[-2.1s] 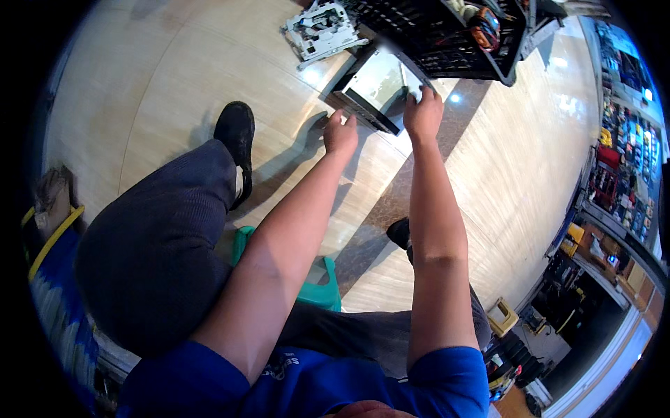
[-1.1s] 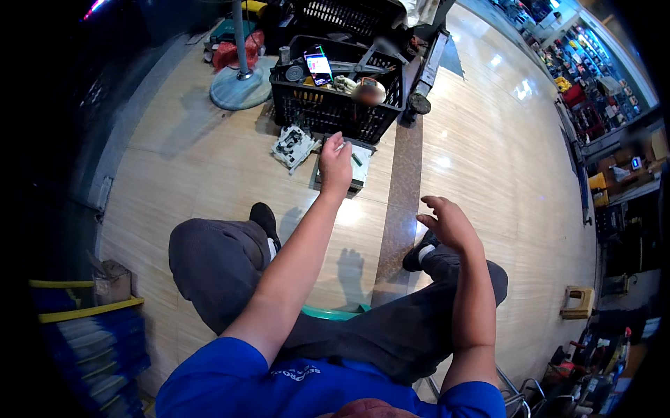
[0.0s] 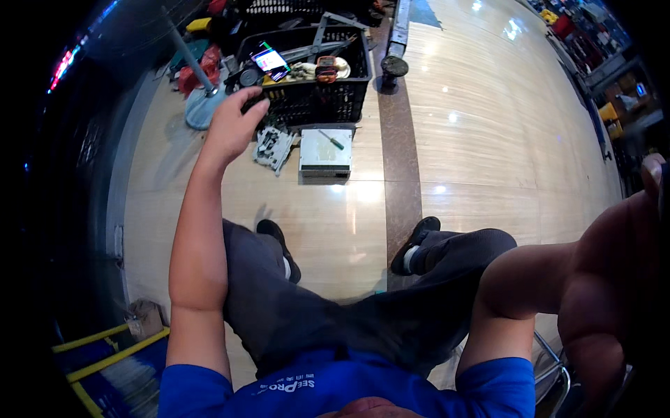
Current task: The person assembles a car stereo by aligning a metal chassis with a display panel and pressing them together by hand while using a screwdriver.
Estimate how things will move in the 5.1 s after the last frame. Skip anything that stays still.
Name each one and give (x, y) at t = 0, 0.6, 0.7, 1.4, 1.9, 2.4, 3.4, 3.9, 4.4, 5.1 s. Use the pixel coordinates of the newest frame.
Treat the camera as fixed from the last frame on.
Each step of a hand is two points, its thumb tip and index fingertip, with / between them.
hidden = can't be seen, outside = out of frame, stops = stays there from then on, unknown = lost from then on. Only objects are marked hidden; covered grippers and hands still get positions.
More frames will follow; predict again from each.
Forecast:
left hand: (265, 103)/(258, 92) (320, 166)/(317, 145) (314, 163)/(311, 141) (349, 297)/(345, 287) (362, 306)/(339, 300) (228, 168)/(219, 188) (144, 100)/(147, 113) (192, 157)/(189, 163) (205, 184)/(202, 200) (195, 199)/(199, 219)

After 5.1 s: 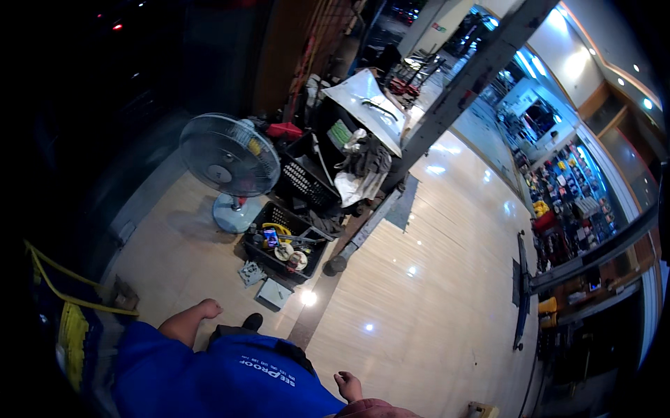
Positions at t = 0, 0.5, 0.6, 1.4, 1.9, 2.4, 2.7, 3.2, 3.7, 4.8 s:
left hand: (224, 310)/(219, 312) (199, 331)/(197, 333) (204, 357)/(202, 357) (161, 353)/(164, 356) (145, 322)/(145, 326) (119, 265)/(122, 268) (107, 229)/(108, 236) (109, 149)/(110, 153) (106, 157)/(106, 161) (112, 98)/(112, 100)
right hand: (336, 375)/(341, 373) (354, 376)/(354, 378) (361, 366)/(360, 369) (261, 285)/(265, 290) (201, 246)/(205, 249) (162, 179)/(165, 180) (182, 168)/(187, 172) (167, 137)/(169, 139) (161, 102)/(163, 103) (147, 71)/(150, 72)

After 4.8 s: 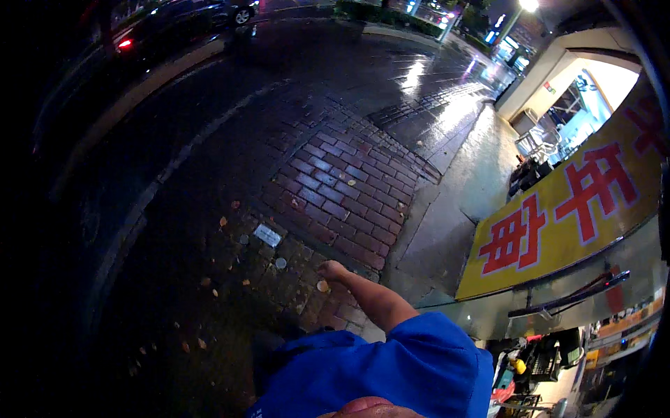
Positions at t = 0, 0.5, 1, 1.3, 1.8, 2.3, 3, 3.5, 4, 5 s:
left hand: (237, 355)/(239, 358) (185, 251)/(186, 255) (192, 177)/(192, 180) (193, 144)/(193, 147) (196, 123)/(196, 126) (184, 152)/(183, 154) (177, 156)/(177, 157) (201, 147)/(200, 150) (228, 135)/(226, 138) (254, 133)/(252, 135)
right hand: (318, 276)/(323, 273) (322, 257)/(328, 259) (289, 191)/(296, 195) (258, 144)/(265, 146) (248, 140)/(255, 144) (238, 193)/(245, 201) (236, 193)/(241, 202) (232, 226)/(232, 235) (231, 212)/(231, 219) (224, 206)/(223, 211)

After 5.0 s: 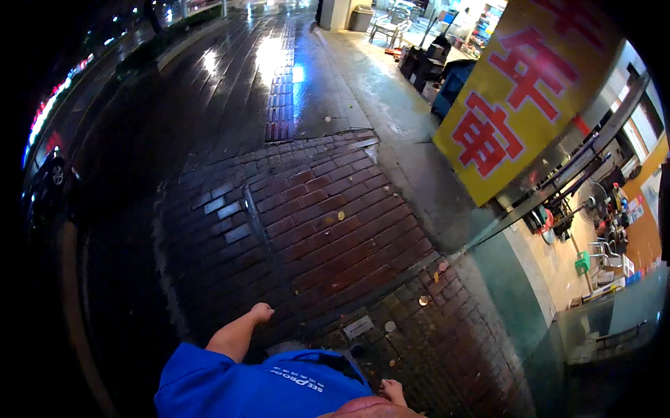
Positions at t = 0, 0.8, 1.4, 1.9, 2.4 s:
left hand: (275, 312)/(272, 315) (339, 327)/(330, 325) (394, 300)/(396, 298) (489, 290)/(483, 288) (484, 309)/(483, 307)
right hand: (381, 380)/(381, 381) (429, 395)/(425, 396) (459, 373)/(457, 374) (531, 383)/(529, 383) (620, 354)/(624, 349)

